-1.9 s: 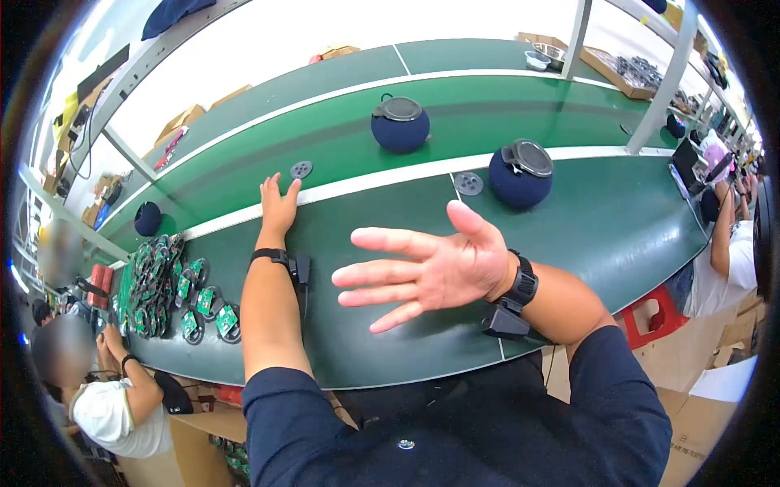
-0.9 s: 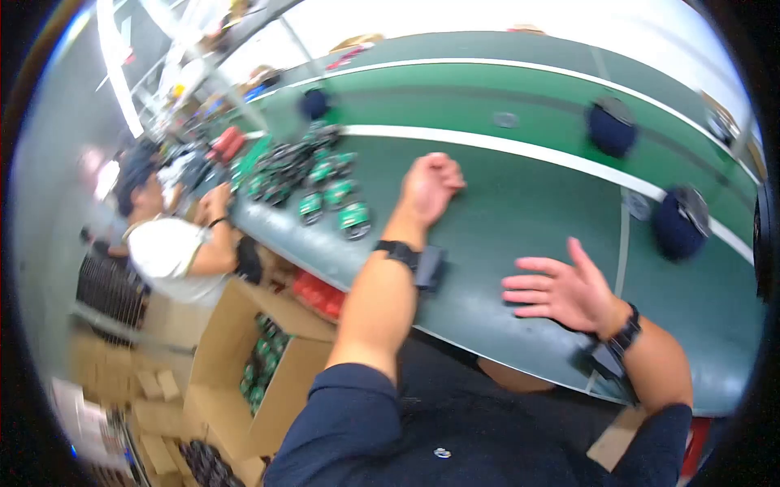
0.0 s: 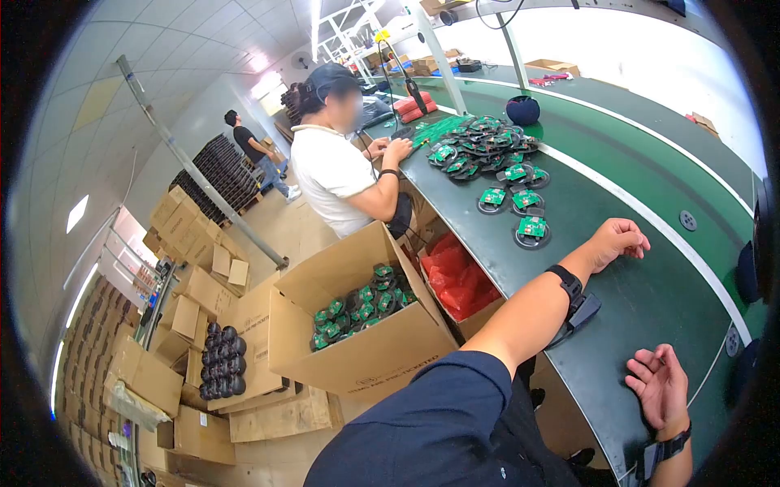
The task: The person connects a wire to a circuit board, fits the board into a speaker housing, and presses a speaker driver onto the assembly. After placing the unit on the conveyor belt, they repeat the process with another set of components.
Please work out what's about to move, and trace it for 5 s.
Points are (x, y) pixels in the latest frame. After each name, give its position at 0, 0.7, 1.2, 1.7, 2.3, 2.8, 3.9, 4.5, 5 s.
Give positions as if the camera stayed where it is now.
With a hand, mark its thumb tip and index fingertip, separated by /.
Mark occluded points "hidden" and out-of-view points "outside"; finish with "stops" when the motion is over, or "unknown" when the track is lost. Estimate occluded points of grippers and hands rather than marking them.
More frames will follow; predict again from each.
right hand: (674, 343)/(657, 354) (662, 356)/(657, 369) (661, 352)/(655, 367) (660, 355)/(653, 369) (663, 352)/(652, 371) (662, 352)/(655, 359) stops

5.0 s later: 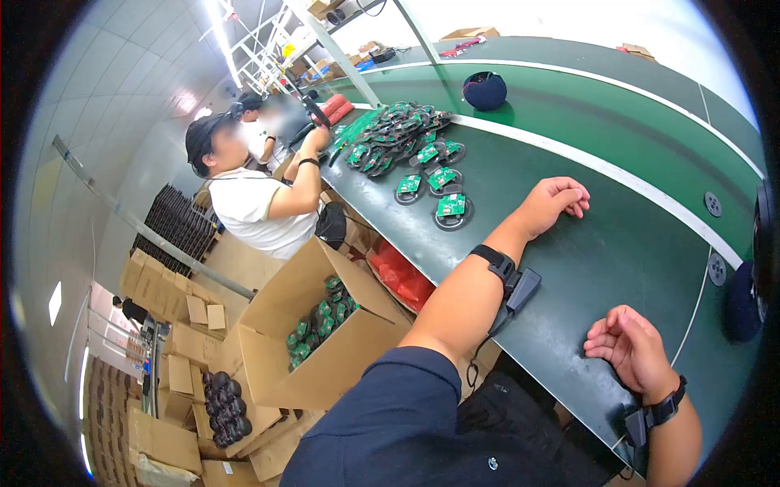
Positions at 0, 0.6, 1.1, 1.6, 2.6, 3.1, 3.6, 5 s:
left hand: (578, 192)/(585, 197) (579, 193)/(586, 198) (580, 193)/(586, 199) (580, 193)/(586, 199) (576, 190)/(583, 197) (576, 189)/(583, 196) (572, 183)/(575, 190) (576, 241)/(577, 248)
right hand: (622, 309)/(613, 323) (629, 305)/(607, 320) (637, 297)/(604, 320) (626, 306)/(607, 322) (622, 316)/(614, 337) (617, 314)/(610, 324) (624, 306)/(611, 328) (632, 303)/(616, 321)

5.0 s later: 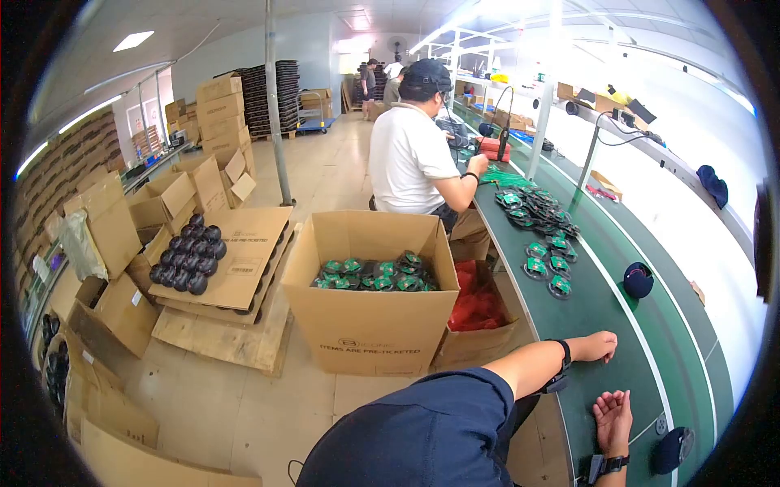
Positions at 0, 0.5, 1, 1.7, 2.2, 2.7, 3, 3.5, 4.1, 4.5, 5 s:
navy fabric spherical speaker housing: (637, 280) (637, 280) (637, 280) (637, 280) (637, 280) (637, 280) (637, 280) (637, 280) (679, 338) (659, 361) (635, 375)
left hand: (614, 348)/(611, 352) (614, 350)/(611, 352) (613, 351)/(611, 352) (613, 353)/(610, 354) (613, 354)/(610, 355) (608, 357)/(608, 356) (606, 358)/(606, 356) (651, 341)/(665, 321) (655, 337)/(669, 323) (627, 355)/(646, 348) (611, 363)/(621, 347)
right hand: (630, 390)/(618, 395) (630, 390)/(617, 396) (631, 390)/(617, 396) (629, 390)/(617, 395) (629, 390)/(617, 396) (626, 392)/(613, 395) (625, 392)/(612, 396) (621, 391)/(606, 396) (617, 391)/(604, 394) (638, 390)/(639, 387) (632, 393)/(638, 385)

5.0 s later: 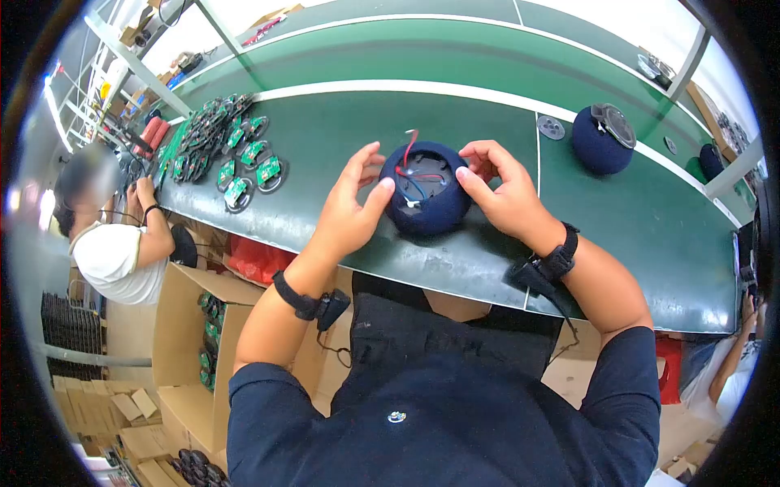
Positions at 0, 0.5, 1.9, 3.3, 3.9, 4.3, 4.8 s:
navy fabric spherical speaker housing: (425, 189) (455, 197) (471, 204) stops
round black base with green circuit board: (271, 173) (271, 173) (438, 169) (448, 172) (458, 173) (460, 191) (437, 166)
left hand: (390, 184)/(381, 150) (424, 182)/(430, 148) (428, 174)/(409, 146) (433, 163)/(414, 128) (441, 167)/(424, 134) (439, 201)/(418, 159) (418, 162)/(400, 132)
right hand: (462, 177)/(461, 156) (455, 190)/(463, 180) (468, 195)/(468, 188) (469, 192)/(469, 187) (474, 189)/(479, 190) (496, 126)/(472, 126) (490, 148)/(476, 150)

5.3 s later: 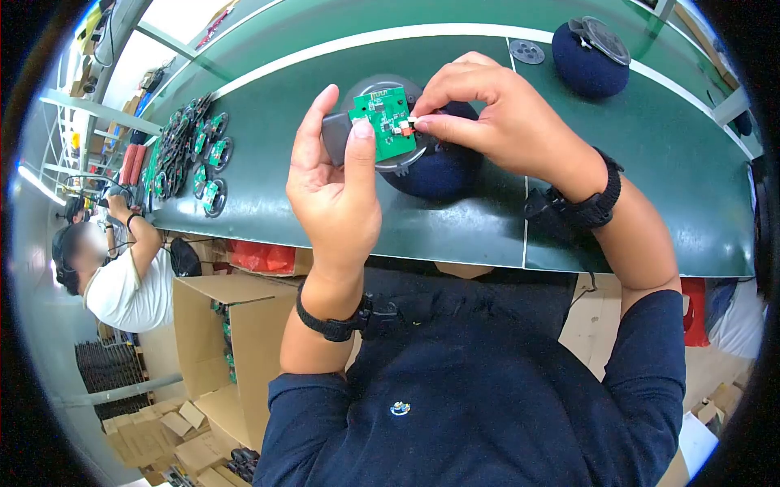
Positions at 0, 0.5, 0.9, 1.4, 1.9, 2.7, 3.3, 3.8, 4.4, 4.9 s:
round black base with green circuit board: (384, 123) (409, 116) (406, 111) (399, 110) (398, 110) (396, 108) (405, 111) (403, 111) stops
left hand: (364, 128)/(337, 91) (400, 124)/(362, 72) (393, 111)/(363, 63) (381, 106)/(358, 64) (377, 101)/(360, 63) (361, 99)/(350, 69) (377, 104)/(358, 72) (370, 103)/(363, 75) (366, 104)/(356, 74) (363, 110)/(348, 78)
right hand: (431, 128)/(428, 118) (451, 129)/(451, 117) (443, 125)/(445, 114) (432, 122)/(435, 114) (428, 120)/(442, 106) (434, 116)/(439, 112) (429, 120)/(439, 118) (436, 113)/(435, 113) (437, 121)/(434, 117) (446, 119)/(441, 122)

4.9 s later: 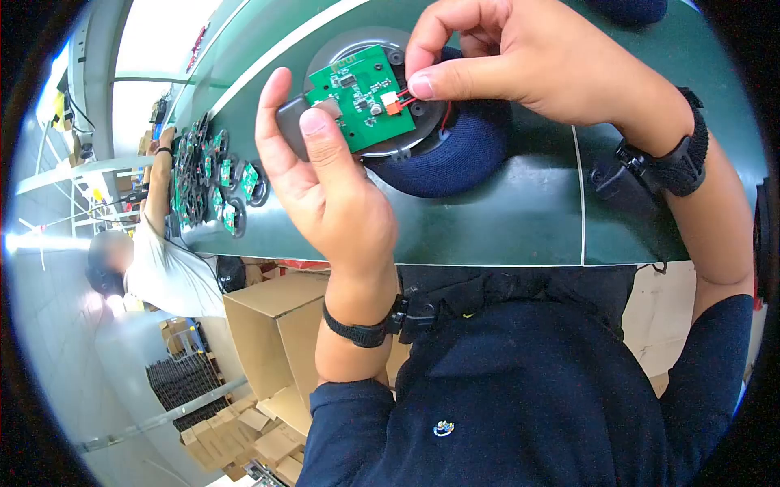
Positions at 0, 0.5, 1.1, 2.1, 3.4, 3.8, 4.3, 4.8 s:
navy fabric spherical speaker housing: (448, 146) (448, 146) (448, 146) (448, 146) (448, 146) (448, 146) (445, 132) (429, 136)
round black base with green circuit board: (364, 96) (365, 98) (347, 98) (397, 48) (392, 75) (406, 89) (413, 73) (383, 93)
thin dark gray round pad: hidden hidden hidden hidden (390, 71) (406, 77) (332, 3) outside
left hand: (307, 115)/(283, 75) (302, 104)/(309, 69) (298, 97)/(306, 66) (354, 105)/(340, 56) (334, 76)/(310, 63) (389, 93)/(364, 63) (331, 85)/(310, 77) outside
right hand: (428, 93)/(427, 97) (442, 82)/(445, 89) (410, 91)/(397, 68) (416, 75)/(377, 41) (415, 144)/(357, 17) (413, 153)/outside (419, 146)/outside (424, 141)/(355, 44)

